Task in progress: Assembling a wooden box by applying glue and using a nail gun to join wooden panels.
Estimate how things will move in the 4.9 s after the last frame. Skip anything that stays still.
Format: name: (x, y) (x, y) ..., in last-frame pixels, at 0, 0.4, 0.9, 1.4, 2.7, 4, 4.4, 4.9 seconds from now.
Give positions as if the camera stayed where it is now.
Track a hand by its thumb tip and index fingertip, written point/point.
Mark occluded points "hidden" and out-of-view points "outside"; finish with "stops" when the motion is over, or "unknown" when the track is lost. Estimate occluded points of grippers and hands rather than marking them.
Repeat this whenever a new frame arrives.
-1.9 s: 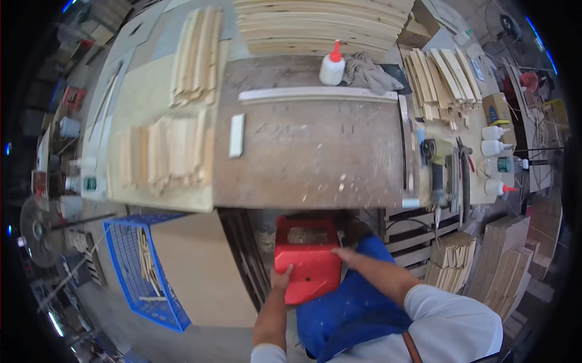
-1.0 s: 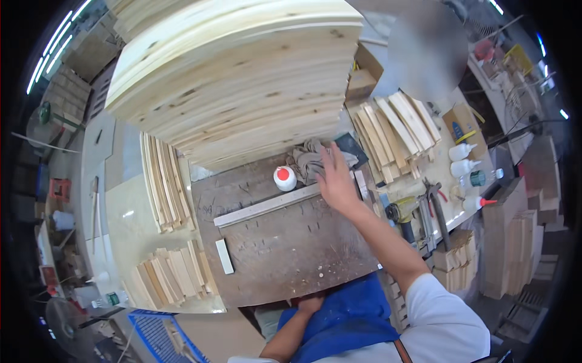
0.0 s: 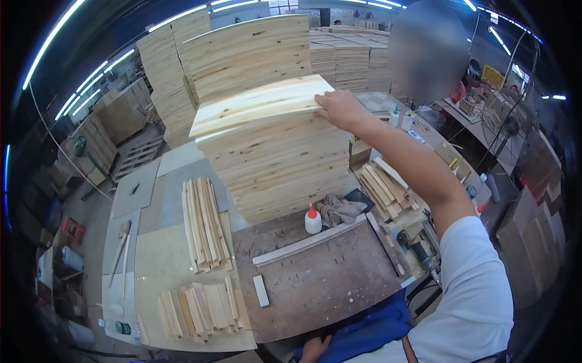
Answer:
wide pine panel: (262, 104) (305, 197) (325, 274) (318, 264) (323, 282) (327, 289) stops
left hand: (329, 338)/(319, 340) (328, 355)/(328, 346) (291, 321)/(277, 313) (286, 311)/(272, 303) (295, 329)/(275, 314) (301, 259)/(305, 254) (300, 257)/(300, 256) (304, 335)/(302, 332)
right hand: (317, 115)/(321, 101) (402, 213)/(396, 206) (378, 292)/(377, 281) (369, 287)/(369, 275) (365, 303)/(366, 278) (361, 313)/(368, 286) stops

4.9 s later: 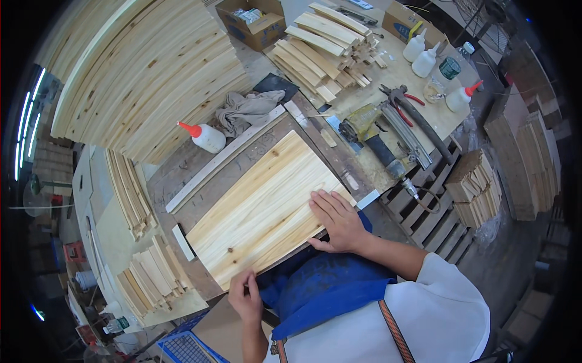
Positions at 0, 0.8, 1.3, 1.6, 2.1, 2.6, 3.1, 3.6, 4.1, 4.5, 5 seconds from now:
wide pine panel: (268, 211) (262, 209) (262, 212) (263, 206) (255, 191) (251, 195) stops
white glue bottle with red nozzle: (207, 138) (207, 138) (207, 138) (207, 138) (207, 138) (207, 138) (207, 138) (207, 138) (197, 142) (201, 201) (212, 219)
left hand: (251, 275)/(249, 272) (243, 294)/(229, 291) (246, 279)/(216, 269) (243, 277)/(212, 263) (236, 265)/(205, 251) (236, 260)/(207, 248) (236, 254)/(207, 245) (237, 254)/(208, 245) (235, 256)/(208, 247) (233, 259)/(206, 249) (228, 265)/(200, 260)
right hand: (310, 238)/(312, 201) (310, 234)/(311, 199) (312, 237)/(312, 200) (313, 237)/(314, 200) (306, 224)/(302, 185) (302, 218)/(296, 186) (264, 108)/(266, 100) (230, 121)/(241, 119) (204, 122)/(193, 136) (203, 221)/(201, 186) (218, 226)/(218, 200)

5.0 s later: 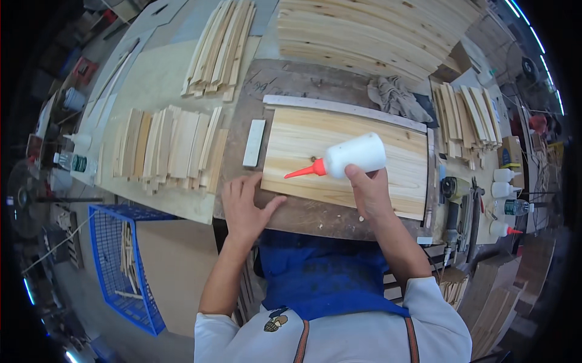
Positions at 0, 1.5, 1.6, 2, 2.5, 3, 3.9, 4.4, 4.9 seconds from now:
white glue bottle with red nozzle: (350, 157) (323, 163) (325, 165) (363, 155) (367, 135) (351, 113) (347, 105) (366, 112) (384, 120)
right hand: (341, 167)/(349, 145) (315, 175)/(327, 154) (316, 175)/(329, 154) (350, 166)/(360, 146) (357, 141)/(363, 127) (341, 116)/(348, 110) (334, 106)/(344, 102) (352, 113)/(362, 107) (370, 120)/(380, 116)

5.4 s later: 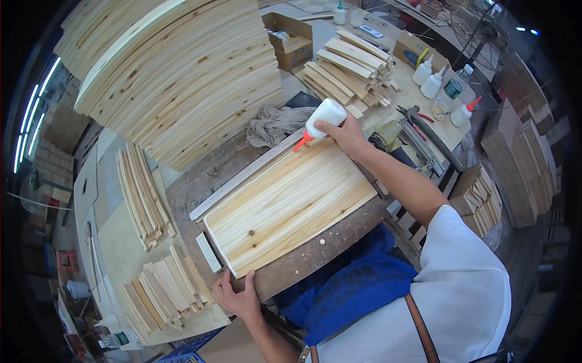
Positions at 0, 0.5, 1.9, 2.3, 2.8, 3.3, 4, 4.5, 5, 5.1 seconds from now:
white glue bottle with red nozzle: (324, 120) (346, 107) (408, 167) (404, 170) (372, 183) (336, 199) (278, 200) (259, 187) (278, 128) (275, 119)
left hand: (251, 275)/(228, 272) (243, 276)/(221, 273) (227, 289)/(206, 284) (229, 290)/(208, 285) (238, 286)/(213, 282) (251, 275)/(224, 272) (268, 234)/(238, 227) (341, 270)/(325, 268) unknown
right hand: (315, 125)/(320, 117) (334, 112)/(340, 105) (400, 173)/(405, 161) (397, 182)/(403, 163) (368, 202)/(375, 167) (346, 210)/(348, 173) (292, 192)/(292, 163) (277, 175)/(275, 152) (288, 104)/(281, 120) (283, 99)/(275, 115)

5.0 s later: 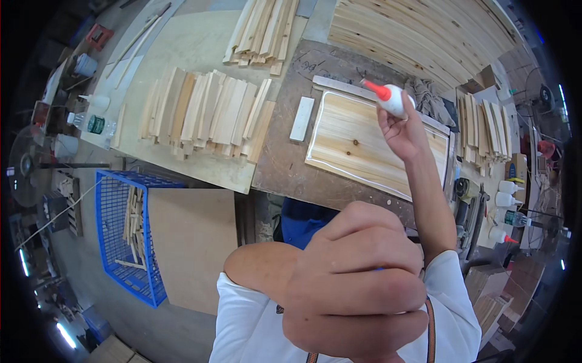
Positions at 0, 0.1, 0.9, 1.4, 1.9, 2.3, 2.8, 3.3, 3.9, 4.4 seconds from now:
white glue bottle with red nozzle: (393, 100) (394, 91) (329, 78) stops
long narrow wooden strip: hidden hidden hidden hidden (236, 41) (223, 43) (271, 141) (299, 172) (308, 195) (294, 190)
long narrow wooden strip: hidden hidden hidden hidden (243, 42) (229, 44) (265, 137) (309, 183) (325, 211) (325, 219)
left hand: outside/(419, 329) outside/(420, 321) (228, 63)/(197, 52) (239, 81)/(223, 53) (231, 65)/(220, 51) (216, 68)/(213, 59) (235, 200)/(237, 187) (236, 201)/(243, 190) (243, 207)/(251, 193) (243, 190)/(251, 172)
right hand: (405, 92)/(388, 94) (404, 84)/(386, 85) (356, 141)/(326, 140) (359, 200)/(335, 200) (350, 201)/(329, 202) (338, 197)/(321, 199) (287, 190)/(285, 172) (300, 177)/(300, 169) (326, 196)/(321, 193) (334, 202)/(327, 199)

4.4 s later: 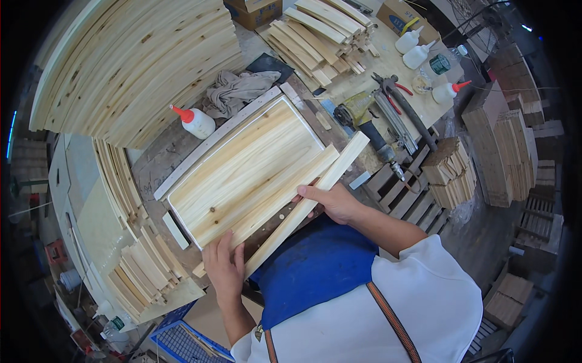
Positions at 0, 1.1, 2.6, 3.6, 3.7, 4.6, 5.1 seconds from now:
long narrow wooden strip: (268, 209) (238, 165) (278, 209) (284, 221) stops
long narrow wooden strip: (307, 205) (323, 214) (324, 233) (303, 210) (292, 200) (262, 177) (256, 170)
left hand: (239, 246)/(228, 231) (217, 200)/(223, 181) (243, 244)/(234, 225) (268, 256)/(259, 235) (253, 245)/(244, 226) (247, 198)/(241, 176) (240, 192)/(232, 172)
right hand: (298, 188)/(293, 190) (324, 194)/(316, 197) (319, 212)/(310, 218) (315, 187)/(305, 189) (330, 169)/(319, 162) (371, 121)/(358, 121) (357, 128)/(350, 128)

